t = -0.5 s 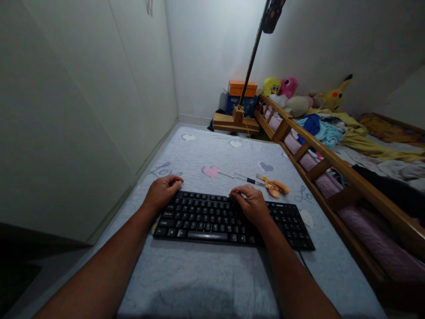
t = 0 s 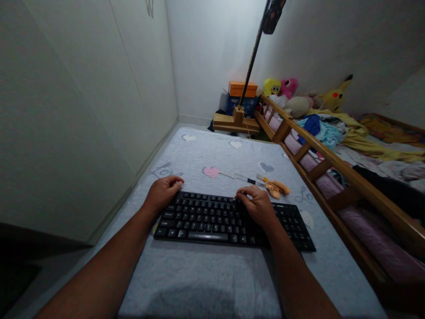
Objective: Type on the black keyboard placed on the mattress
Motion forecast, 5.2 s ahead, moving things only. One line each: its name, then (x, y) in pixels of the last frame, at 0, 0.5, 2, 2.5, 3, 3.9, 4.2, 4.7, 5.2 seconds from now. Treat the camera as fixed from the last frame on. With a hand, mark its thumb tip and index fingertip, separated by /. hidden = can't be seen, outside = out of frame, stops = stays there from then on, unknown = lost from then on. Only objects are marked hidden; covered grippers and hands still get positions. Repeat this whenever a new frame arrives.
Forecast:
small thin cotton swab: (240, 196) (235, 198) (232, 193) (229, 194) (230, 195) (232, 198) (233, 196) (229, 195) (233, 195)
right hand: (239, 195)/(235, 198) (236, 197)/(233, 200) (231, 189)/(229, 195) (229, 190)/(224, 194) (229, 191)/(225, 194) (227, 198)/(223, 200) (227, 196)/(223, 199) (229, 192)/(224, 195) (233, 191)/(229, 195)

